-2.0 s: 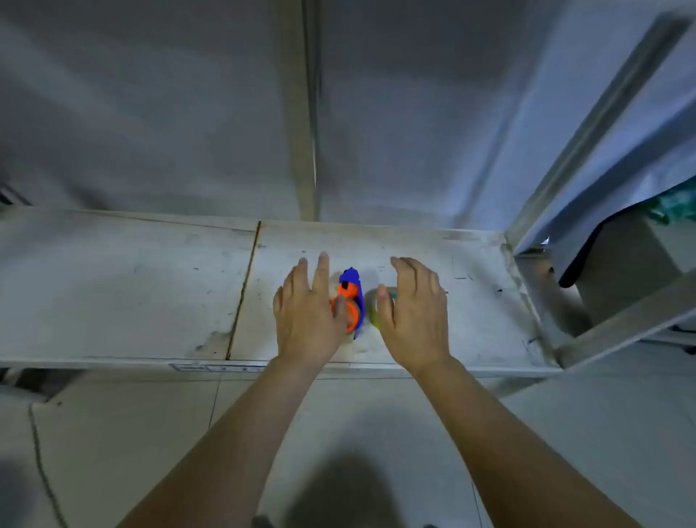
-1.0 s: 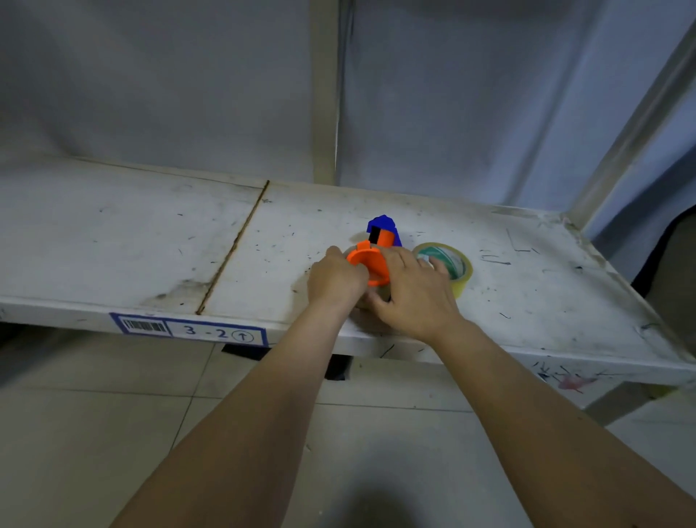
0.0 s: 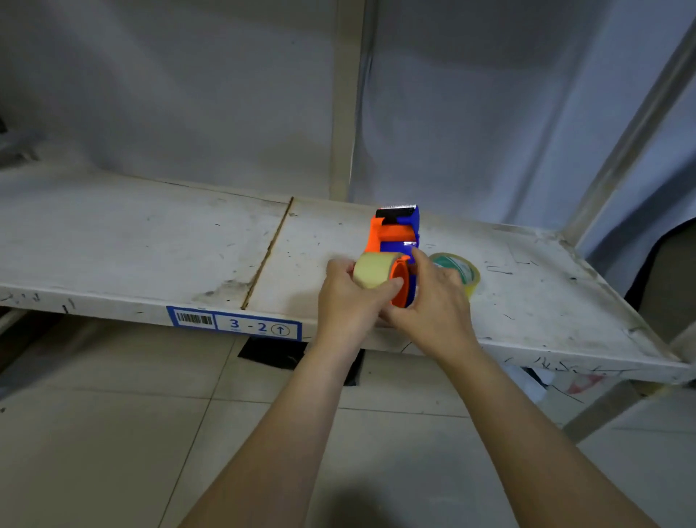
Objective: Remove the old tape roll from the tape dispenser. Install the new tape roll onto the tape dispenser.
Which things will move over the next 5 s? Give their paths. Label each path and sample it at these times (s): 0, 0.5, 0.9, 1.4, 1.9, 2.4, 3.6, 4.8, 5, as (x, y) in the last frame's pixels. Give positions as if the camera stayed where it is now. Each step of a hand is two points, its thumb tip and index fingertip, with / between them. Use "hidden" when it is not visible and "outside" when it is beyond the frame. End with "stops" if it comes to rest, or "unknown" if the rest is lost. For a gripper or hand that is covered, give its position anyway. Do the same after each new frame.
orange and blue tape dispenser: (391, 253) (405, 249) (405, 253) (398, 256) (402, 269) (382, 270) (388, 259) stops
pale tape roll with patterned core: (380, 278) (399, 276) (404, 283) (406, 284) (434, 269) (524, 288) (518, 299) stops
yellow tape roll with green-printed core: (454, 277) (454, 277) (454, 277) (454, 277) (454, 277) (454, 277) (441, 265) (449, 279) (438, 270)
left hand: (400, 274)/(368, 264) (370, 257)/(389, 261) (363, 261)/(383, 273) (359, 257)/(379, 267) (366, 275)/(377, 278) (354, 282)/(361, 276) (414, 276)/(407, 259) (442, 284)/(451, 274) (431, 269)/(436, 265)
right hand: (375, 295)/(401, 259) (388, 297)/(407, 247) (390, 319)/(409, 246) (385, 314)/(405, 256) (415, 305)/(427, 232) (503, 279)/(551, 265) (448, 274)/(445, 282) (480, 242)/(479, 235) (423, 288)/(440, 248)

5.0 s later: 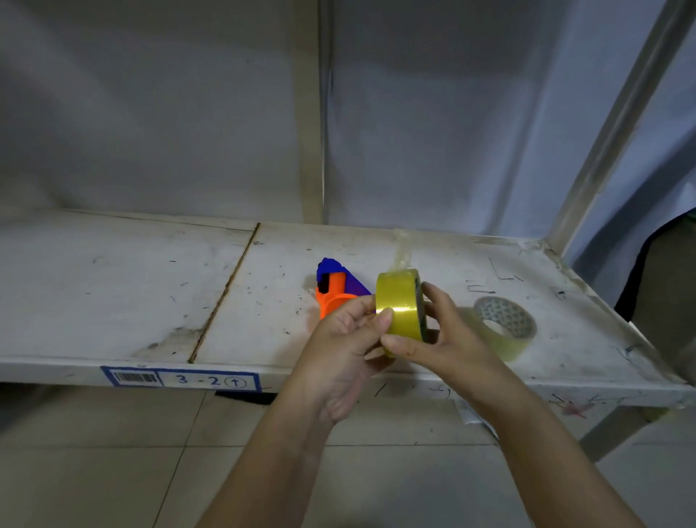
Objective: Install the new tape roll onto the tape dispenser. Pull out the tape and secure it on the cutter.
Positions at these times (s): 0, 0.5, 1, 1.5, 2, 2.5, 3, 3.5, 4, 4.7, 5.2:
orange and blue tape dispenser: (340, 295) (341, 307) (344, 318) (357, 340) (355, 310) (365, 284) (366, 282) (364, 338) (365, 337) (380, 342) (382, 342)
yellow tape roll with green-printed core: (400, 310) (353, 273) (361, 298) (385, 319) (403, 306) (371, 319) (362, 319) (353, 338) (355, 326) (361, 331) (361, 331)
left hand: (391, 311)/(399, 303) (332, 308)/(319, 333) (326, 313)/(324, 320) (361, 339)/(351, 338) (332, 298)/(328, 294) (332, 297)/(342, 285) (330, 283)/(368, 282) (346, 285)/(335, 333) (378, 280)/(361, 290) (386, 357)/(383, 307) (385, 354)/(382, 306)
right hand: (379, 339)/(402, 283) (342, 262)/(350, 267) (354, 291)/(360, 288) (375, 309)/(377, 309) (396, 297)/(390, 296) (355, 328)/(386, 299) (346, 339)/(359, 300) (393, 301)/(408, 308) (399, 305)/(404, 320) (403, 307)/(408, 323) (435, 336)/(441, 341)

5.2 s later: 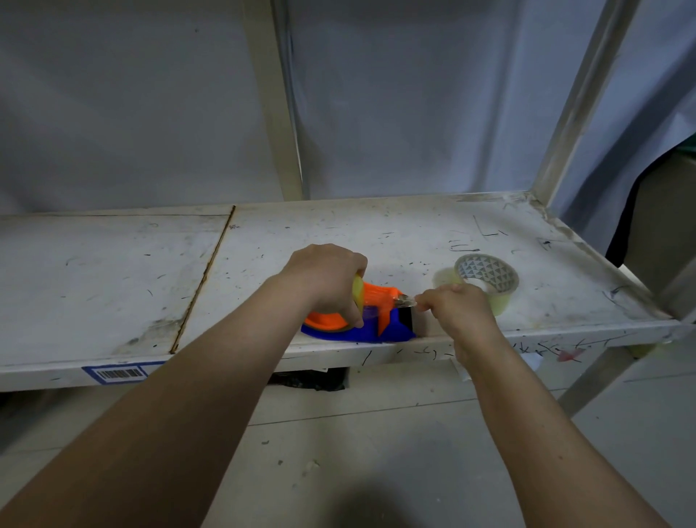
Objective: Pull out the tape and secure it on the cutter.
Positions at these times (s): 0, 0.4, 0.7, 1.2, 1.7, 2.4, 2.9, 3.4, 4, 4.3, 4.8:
orange and blue tape dispenser: (360, 312) (361, 314) (362, 313) (362, 312) (365, 311) (376, 290) (385, 275) (384, 273) (389, 268) (385, 267) (388, 273)
yellow tape roll with green-printed core: (337, 304) (336, 304) (337, 304) (337, 304) (323, 286) (345, 301) (368, 299) (371, 300) (372, 295) (372, 295) (374, 301)
left hand: (365, 324)/(360, 277) (367, 322)/(362, 277) (368, 324)/(361, 278) (368, 327)/(360, 281) (405, 348)/(389, 304) (417, 300)/(404, 264) (413, 285)/(403, 244) (409, 277)/(399, 237) (422, 277)/(410, 230) (412, 271)/(397, 228) (410, 286)/(402, 238)
right hand: (415, 300)/(421, 305) (422, 305)/(428, 305) (435, 306)/(437, 304) (472, 310)/(473, 309) (472, 313)/(470, 312) (479, 292)/(478, 288) (470, 252)/(452, 247) (473, 240)/(459, 237) (478, 247)/(467, 243) (474, 245)/(446, 248) (461, 246)/(464, 241)

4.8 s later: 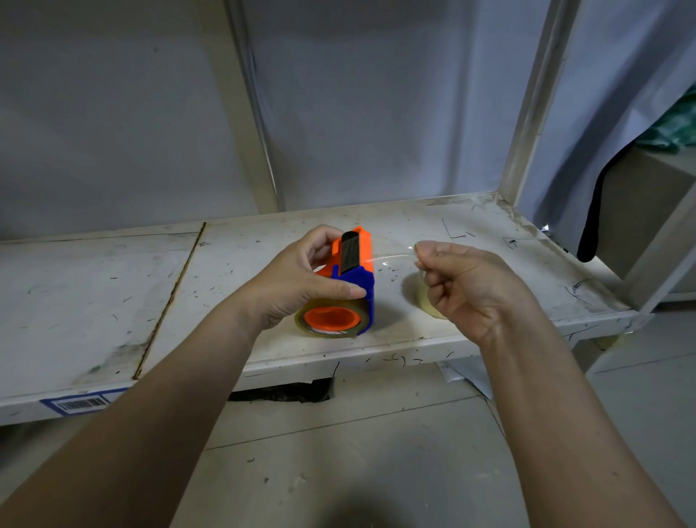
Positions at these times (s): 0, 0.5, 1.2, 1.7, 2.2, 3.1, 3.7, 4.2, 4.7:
orange and blue tape dispenser: (344, 284) (362, 286) (346, 286) (350, 284) (353, 283) (358, 293) (343, 295) (324, 284) (329, 286)
yellow tape roll with green-printed core: (332, 314) (362, 322) (351, 322) (353, 319) (356, 319) (352, 326) (326, 324) (308, 314) (307, 311)
left hand: (365, 297)/(357, 249) (367, 272)/(367, 239) (343, 260)/(351, 237) (346, 259)/(348, 234) (353, 264)/(355, 235) (367, 294)/(368, 253) (371, 303)/(363, 257) (337, 282)/(339, 243) (357, 300)/(348, 250)
right hand: (412, 254)/(414, 249) (387, 250)/(385, 252) (391, 280)/(359, 254) (408, 274)/(379, 262) (381, 259)/(374, 258) (386, 258)/(396, 268) (424, 252)/(435, 256) (414, 257)/(409, 255) (438, 236)/(432, 236)

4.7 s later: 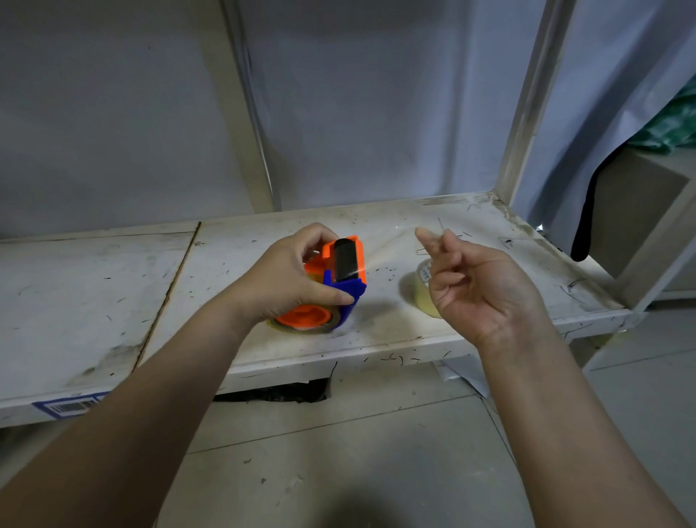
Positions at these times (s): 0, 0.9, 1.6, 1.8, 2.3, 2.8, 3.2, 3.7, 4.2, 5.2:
orange and blue tape dispenser: (327, 286) (346, 274) (343, 286) (340, 289) (327, 289) (324, 282) (323, 281) (330, 275) (314, 285) (324, 282)
yellow tape roll with green-printed core: (306, 311) (343, 311) (338, 323) (335, 326) (327, 323) (326, 317) (327, 313) (330, 302) (316, 309) (323, 303)
left hand: (355, 300)/(346, 250) (347, 264)/(347, 222) (345, 276)/(348, 233) (343, 274)/(347, 236) (328, 265)/(331, 236) (326, 253)/(325, 229) (325, 238)/(317, 235) (309, 274)/(284, 275) (290, 294)/(281, 274) (308, 291)/(289, 278)
right hand: (436, 236)/(431, 236) (403, 262)/(403, 242) (405, 260)/(401, 250) (397, 269)/(400, 255) (379, 297)/(348, 276) (367, 302)/(345, 261) (334, 310)/(361, 275) (350, 288)/(359, 298) (341, 287)/(349, 309) (356, 299)/(369, 288)

